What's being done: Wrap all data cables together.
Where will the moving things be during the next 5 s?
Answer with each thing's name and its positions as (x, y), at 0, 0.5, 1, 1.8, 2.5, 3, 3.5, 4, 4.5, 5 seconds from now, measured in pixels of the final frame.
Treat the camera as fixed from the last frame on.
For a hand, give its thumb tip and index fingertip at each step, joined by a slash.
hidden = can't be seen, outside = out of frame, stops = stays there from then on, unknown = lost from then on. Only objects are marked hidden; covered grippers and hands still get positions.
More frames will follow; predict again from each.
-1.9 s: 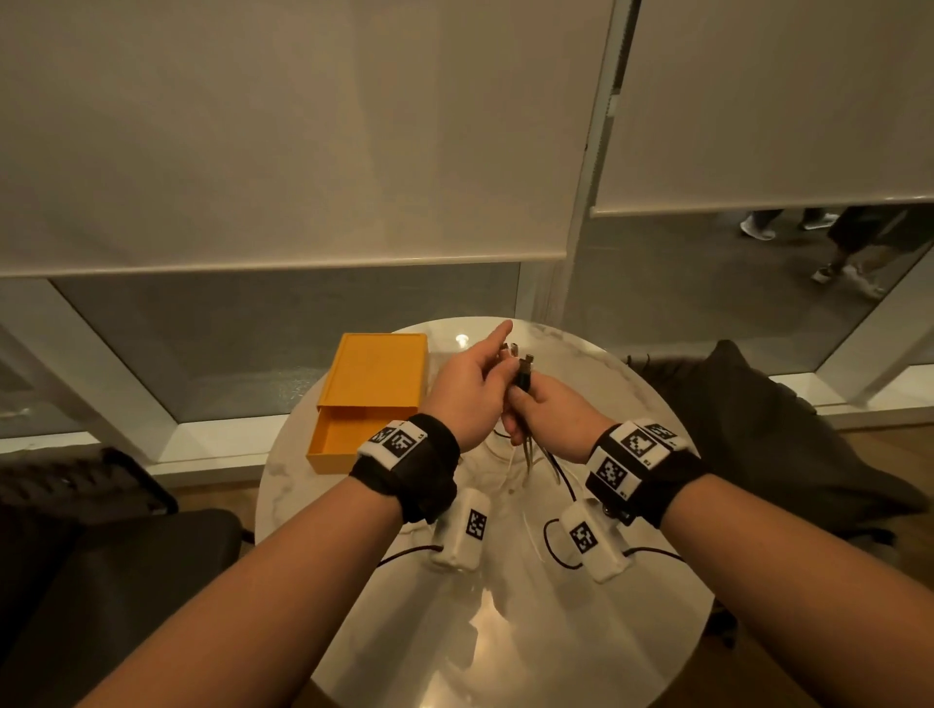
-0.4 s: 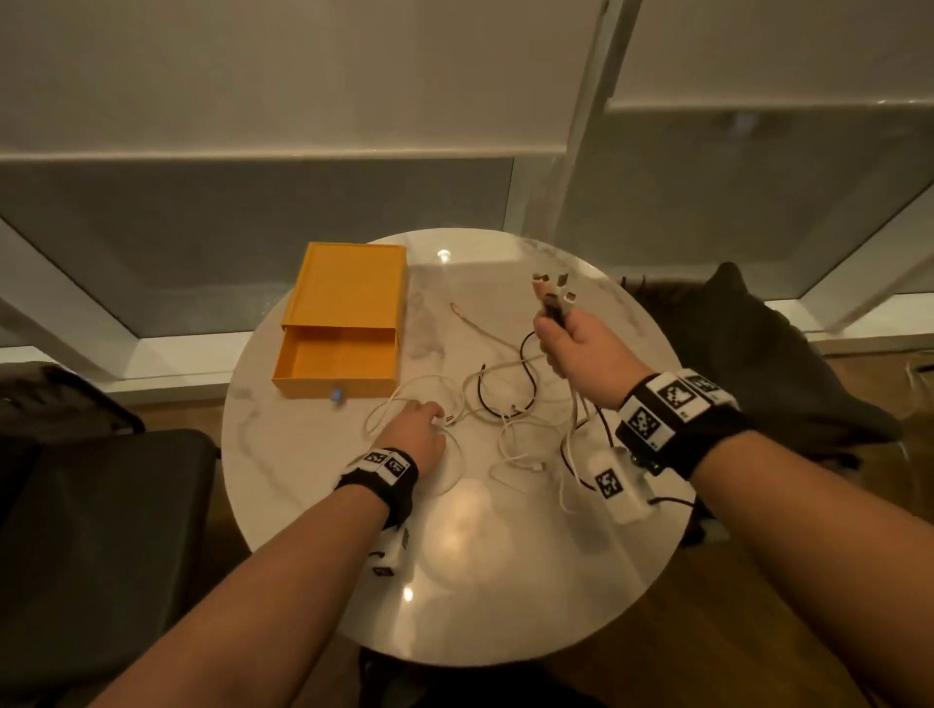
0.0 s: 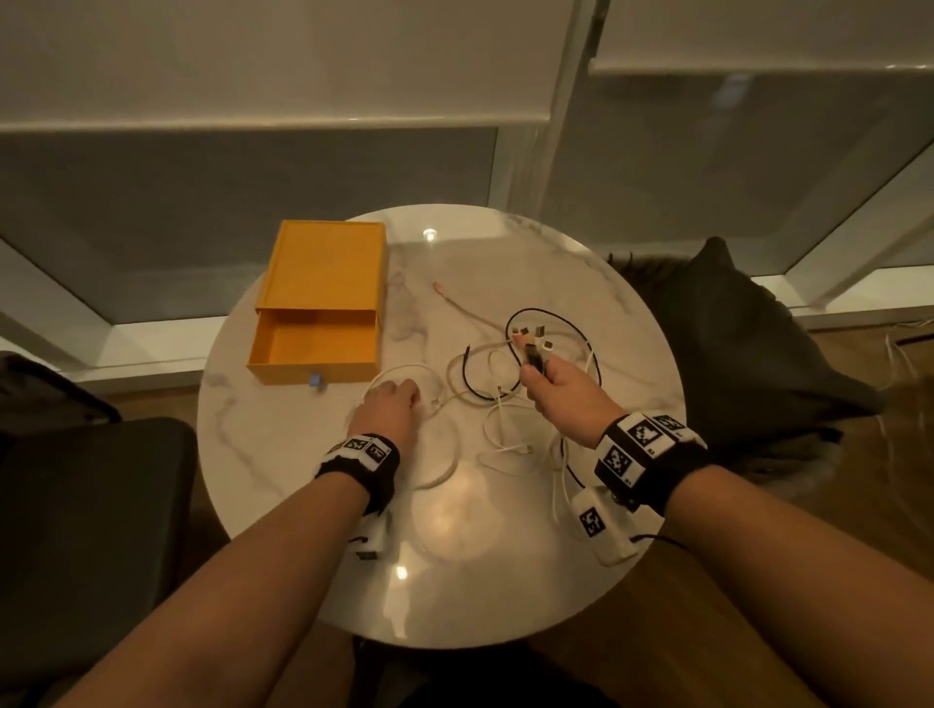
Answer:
white data cable: (420, 415) (429, 350) (376, 329) (425, 382) (443, 314) hidden hidden hidden hidden hidden
bundle of data cables: (531, 380) (491, 377) (498, 372) (481, 381) (477, 363) (462, 306) hidden hidden hidden (562, 186)
left hand: (413, 403)/(416, 399) (432, 343)/(426, 333) (304, 283)/(329, 280) (443, 324)/(450, 310) (436, 295)/(442, 307) (486, 273)/(476, 222) unknown
right hand: (519, 363)/(514, 367) (452, 305)/(467, 336) (514, 356)/(522, 364) (443, 336)/(460, 344) (459, 261)/(432, 255) (433, 147)/(418, 184) unknown

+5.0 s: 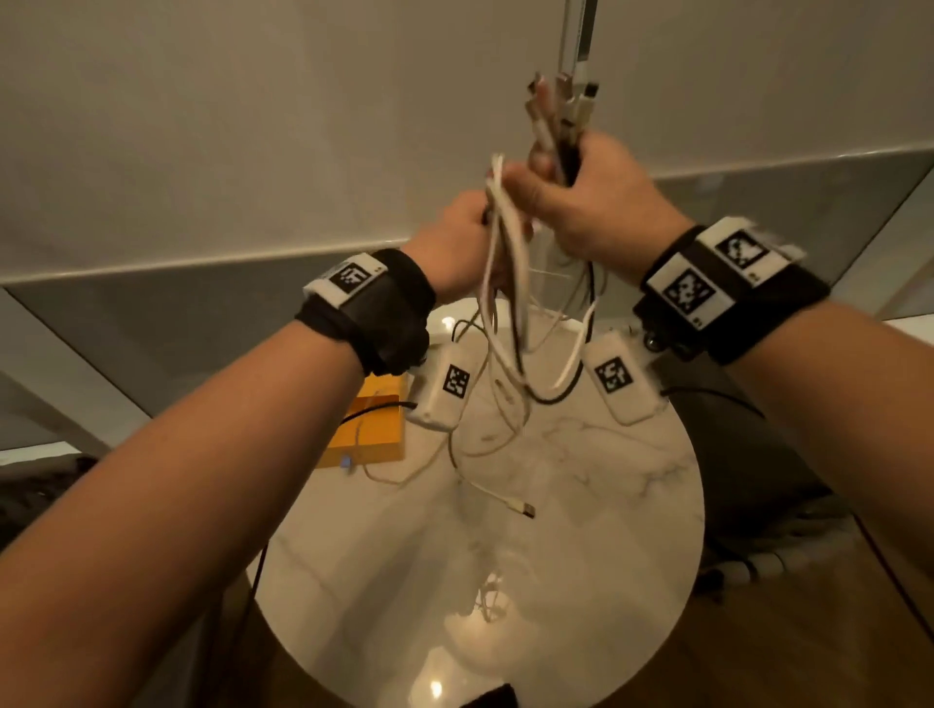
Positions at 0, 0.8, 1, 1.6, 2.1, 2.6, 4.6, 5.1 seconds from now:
bundle of data cables: (528, 292) hidden hidden hidden (590, 146) (527, 246) hidden (478, 292)

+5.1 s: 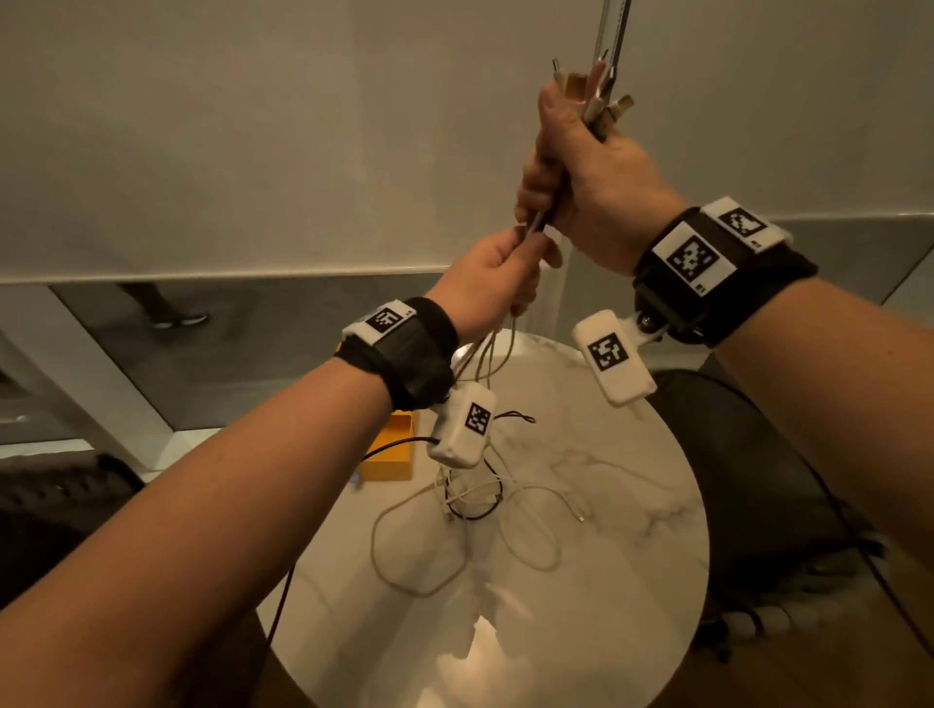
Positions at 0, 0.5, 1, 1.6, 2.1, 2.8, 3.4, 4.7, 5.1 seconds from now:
bundle of data cables: (499, 321) (463, 378) (468, 370) (524, 370) (486, 415) (476, 419) (541, 396) (567, 371) (584, 367)
left hand: (539, 240)/(552, 264) (526, 278)/(524, 300) (529, 269)/(532, 278) (570, 301)/(572, 323) (556, 331)/(553, 363) (531, 354)/(561, 351) (570, 325)/(576, 334) (535, 347)/(538, 362) (564, 317)/(576, 335)
right hand: (540, 99)/(554, 160) (505, 245)/(495, 178) (528, 309)/(561, 349) (613, 161)/(584, 191) (555, 257)/(556, 296) (541, 354)/(562, 399) (591, 235)/(586, 284) (539, 405)/(567, 424) (565, 332)/(570, 365)

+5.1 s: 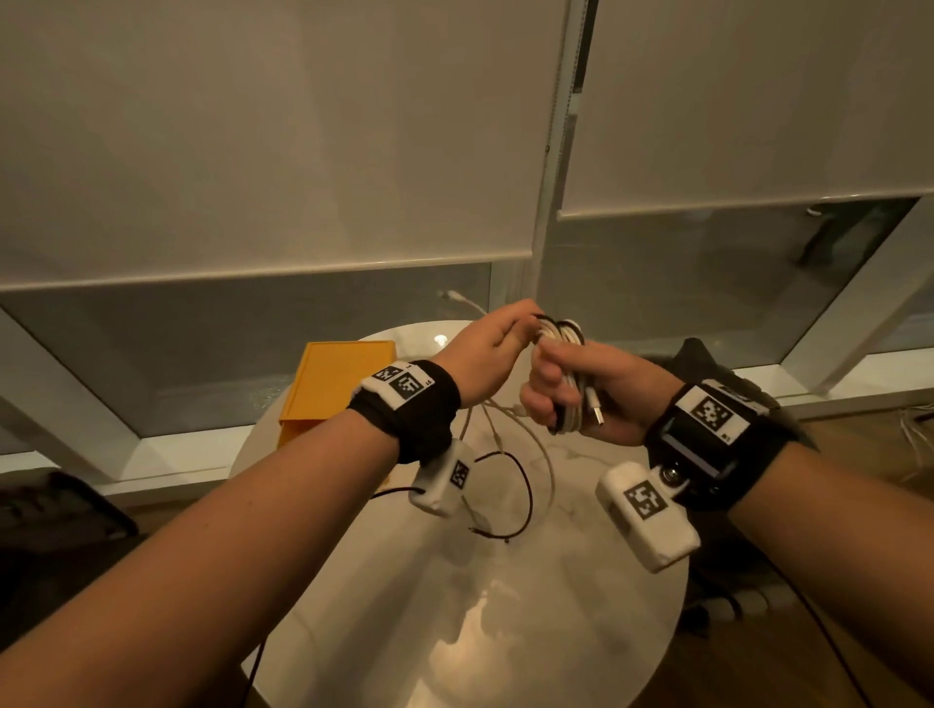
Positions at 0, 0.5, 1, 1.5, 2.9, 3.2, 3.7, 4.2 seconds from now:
bundle of data cables: (558, 372) (558, 286) (527, 305) (527, 364) (536, 338) (548, 332) (534, 415) (526, 391)
left hand: (535, 318)/(549, 336) (529, 337)/(535, 358) (514, 361)/(519, 371) (493, 384)/(502, 385) (506, 351)/(520, 379) (510, 395)/(506, 397) (511, 395)/(499, 384) (508, 318)/(530, 339)
right hand: (535, 339)/(541, 374) (582, 194)/(567, 215) (486, 312)/(499, 333) (479, 389)/(516, 418) (521, 306)/(521, 277) (515, 349)/(513, 327) (503, 370)/(494, 418) (524, 356)/(522, 380)

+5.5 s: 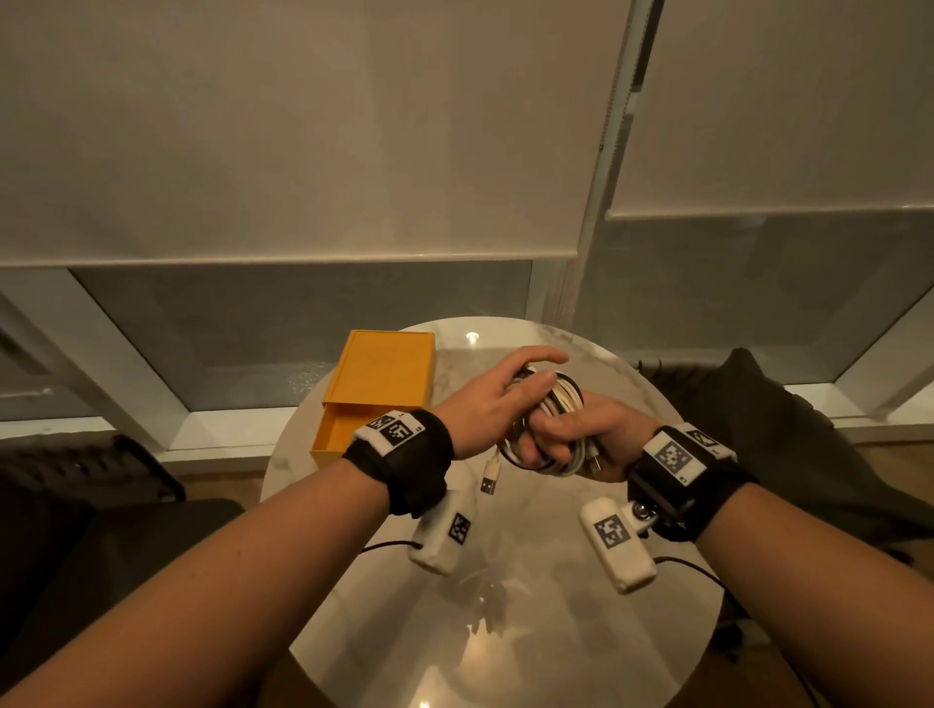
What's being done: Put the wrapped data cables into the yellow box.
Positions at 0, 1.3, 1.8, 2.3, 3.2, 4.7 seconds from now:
bundle of data cables: (547, 420) (372, 427) (373, 427) (374, 424) (371, 421) (376, 404)
left hand: (549, 370)/(564, 358) (357, 408)/(359, 416) (360, 399)/(356, 425) (361, 411)/(357, 426) (354, 405)/(354, 381) (343, 419)/(340, 400)
right hand: (528, 418)/(534, 435) (382, 417)/(393, 434) (386, 412)/(397, 423) (375, 422)/(393, 422) (383, 414)/(387, 420) (399, 413)/(406, 397)

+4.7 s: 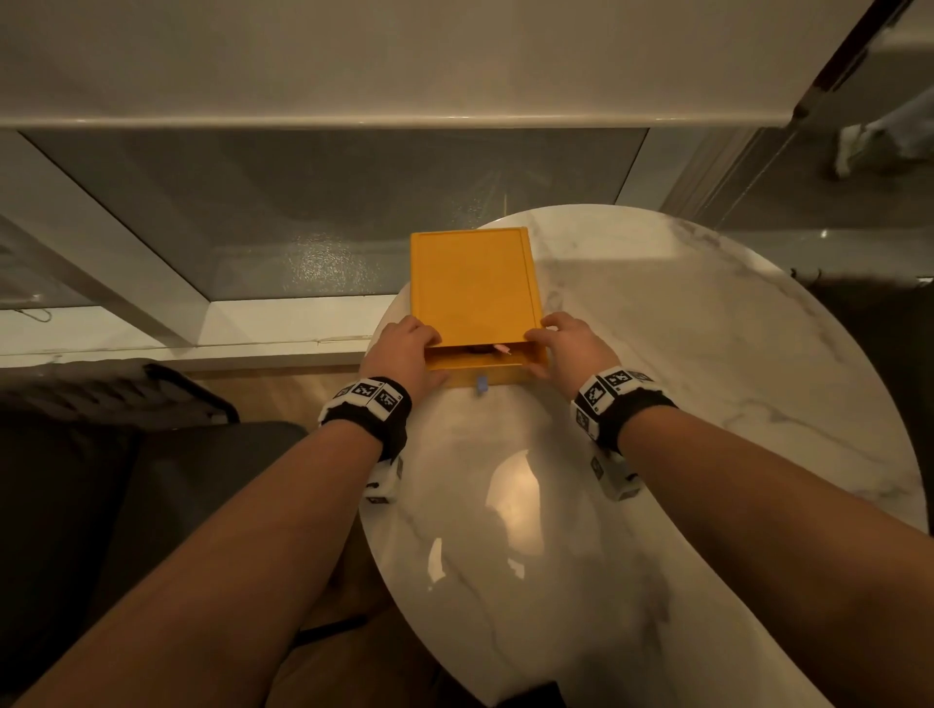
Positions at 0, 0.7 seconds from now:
left hand: (448, 370)/(438, 340) (423, 365)/(441, 352)
right hand: (525, 364)/(528, 338) (552, 356)/(530, 345)

